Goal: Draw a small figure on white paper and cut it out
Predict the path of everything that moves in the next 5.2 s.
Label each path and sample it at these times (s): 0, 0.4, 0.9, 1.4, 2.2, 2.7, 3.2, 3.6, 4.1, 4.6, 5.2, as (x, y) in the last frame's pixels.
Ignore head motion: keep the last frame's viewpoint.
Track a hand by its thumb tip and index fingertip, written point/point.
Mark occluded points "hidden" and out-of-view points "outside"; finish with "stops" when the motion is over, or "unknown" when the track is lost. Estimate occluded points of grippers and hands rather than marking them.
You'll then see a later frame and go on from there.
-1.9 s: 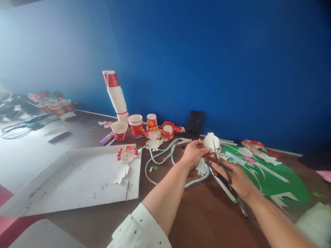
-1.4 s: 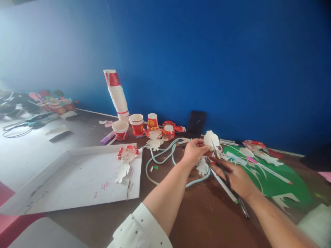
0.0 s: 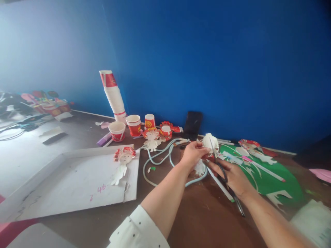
white paper figure cutout: (210, 143) (211, 144) (211, 144) (206, 140) (216, 148) (215, 150) (210, 150) (209, 150) (209, 151) (208, 153) (205, 149)
black-handled scissors: (217, 162) (217, 162) (217, 161) (214, 162) (234, 156) (233, 156) (228, 157) (227, 157) (226, 158) stops
left hand: (211, 149)/(205, 145) (213, 149)/(207, 147) (214, 148)/(207, 147) (208, 146)/(203, 145) (215, 156)/(213, 153) (217, 158)/(216, 154) (218, 153)/(214, 154) (219, 153)/(213, 154) (218, 154)/(212, 154) (215, 153)/(211, 154) (213, 152)/(209, 154)
right hand: (209, 163)/(205, 160) (209, 163)/(206, 159) (209, 162)/(205, 160) (207, 165)/(203, 163) (218, 156)/(224, 151) (219, 156)/(224, 153) (215, 160)/(218, 156) (216, 161)/(219, 156) (215, 162)/(216, 155) stops

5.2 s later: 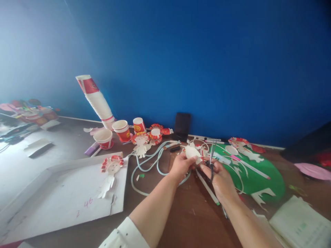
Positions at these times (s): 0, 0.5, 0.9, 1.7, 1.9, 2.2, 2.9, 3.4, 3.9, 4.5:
white paper figure cutout: (192, 153) (196, 155) (200, 156) (187, 153) (189, 154) (197, 157) (197, 159) (196, 167) (200, 165) (195, 159)
black-handled scissors: (211, 163) (213, 163) (213, 166) (211, 164) (217, 164) (213, 163) (211, 163) (210, 163) (219, 163) (213, 165)
left hand: (199, 156)/(197, 157) (203, 165)/(200, 160) (201, 165)/(201, 160) (193, 150)/(192, 153) (195, 153)/(193, 154) (203, 163)/(199, 157) (177, 144)/(187, 131) (176, 132)/(184, 120) (208, 169)/(197, 159) (193, 158)/(186, 154)
right hand: (200, 165)/(203, 157) (201, 164)/(205, 157) (202, 164)/(207, 157) (200, 165)/(205, 160) (206, 161)/(209, 159) (203, 162)/(207, 156) (205, 161)/(206, 157) (202, 163)/(206, 157) (208, 162)/(212, 158) (203, 163)/(206, 158)

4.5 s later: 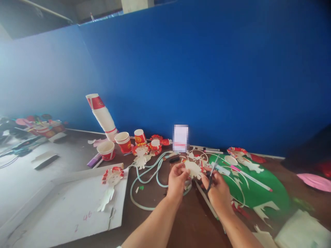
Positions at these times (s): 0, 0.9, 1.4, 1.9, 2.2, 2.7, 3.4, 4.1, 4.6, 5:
white paper figure cutout: (193, 169) (192, 165) (187, 162) (182, 159) stops
black-handled scissors: (212, 176) (208, 174) (204, 175) (199, 183) stops
left hand: (191, 169)/(185, 165) (196, 172)/(194, 173) (192, 169)/(190, 168) (188, 165)/(185, 163) (187, 164)/(186, 165) (187, 164)/(186, 167) (188, 165)/(186, 168) (186, 165)/(186, 168) (187, 165)/(186, 167) (189, 166)/(186, 165)
right hand: (201, 174)/(204, 168) (197, 175)/(201, 168) (195, 175)/(196, 169) (190, 182)/(188, 180) (190, 182)/(188, 181) (190, 183)/(190, 188) (191, 184)/(195, 191) (190, 185)/(194, 191) (190, 186)/(192, 189) (190, 183)/(189, 182)

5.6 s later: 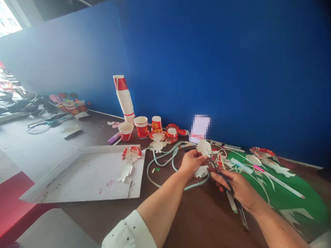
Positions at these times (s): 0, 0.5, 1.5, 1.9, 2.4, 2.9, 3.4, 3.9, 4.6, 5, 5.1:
right hand: (211, 172)/(207, 172) (212, 172)/(208, 172) (212, 174)/(209, 174) (212, 173)/(211, 178) (212, 173)/(208, 174) stops

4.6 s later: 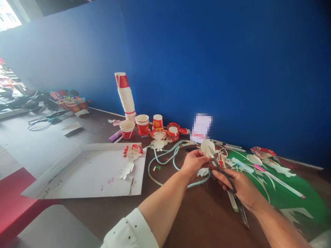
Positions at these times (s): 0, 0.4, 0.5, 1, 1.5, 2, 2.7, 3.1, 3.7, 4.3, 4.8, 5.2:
white paper figure cutout: (208, 149) (208, 148) (208, 149) (208, 148) (209, 149) (209, 149) (208, 149) (208, 149) (206, 149) (206, 150) (206, 149) (216, 154)
black-handled scissors: (220, 170) (220, 170) (220, 170) (220, 170) (220, 171) (221, 171) (219, 170) (218, 170) (218, 169) (217, 169) (220, 168) (227, 167)
left hand: (215, 155)/(204, 156) (214, 155)/(205, 156) (214, 155)/(205, 157) (214, 154)/(207, 157) (215, 155)/(207, 158) (215, 156)/(208, 158) (215, 155)/(208, 159) (212, 155)/(207, 159) (214, 155)/(207, 160) (217, 155)/(209, 159) (212, 154)/(206, 158) (219, 163)/(213, 164)
right hand: (212, 173)/(209, 172) (212, 172)/(209, 172) (212, 171)/(209, 172) (213, 172)/(214, 180) (213, 172)/(213, 179) (213, 172)/(210, 173) (212, 172)/(210, 175) (210, 173)/(210, 177) (210, 172)/(209, 176) (210, 171)/(207, 171) (213, 169)/(208, 167) unknown

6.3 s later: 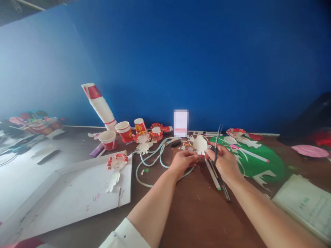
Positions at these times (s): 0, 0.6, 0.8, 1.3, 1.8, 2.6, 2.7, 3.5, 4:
white paper figure cutout: (200, 145) (199, 145) (200, 146) (200, 146) (201, 145) (200, 146) (199, 147) (200, 146) (189, 144)
black-handled scissors: (216, 146) (213, 147) (213, 147) (212, 149) (213, 148) (212, 149) (211, 149) (213, 147) (209, 150)
left hand: (202, 156)/(198, 157) (201, 154)/(197, 156) (201, 155)/(198, 157) (201, 155)/(197, 157) (202, 156)/(198, 157) (198, 154)/(199, 156) (198, 154)/(200, 155) (198, 154)/(196, 152) (192, 147)/(188, 150)
right hand: (205, 150)/(207, 143) (202, 151)/(204, 145) (202, 151)/(204, 147) (201, 152)/(205, 152) (202, 151)/(206, 151) (201, 152)/(203, 147) (201, 152)/(203, 147) (202, 151)/(204, 144) (199, 152)/(199, 147)

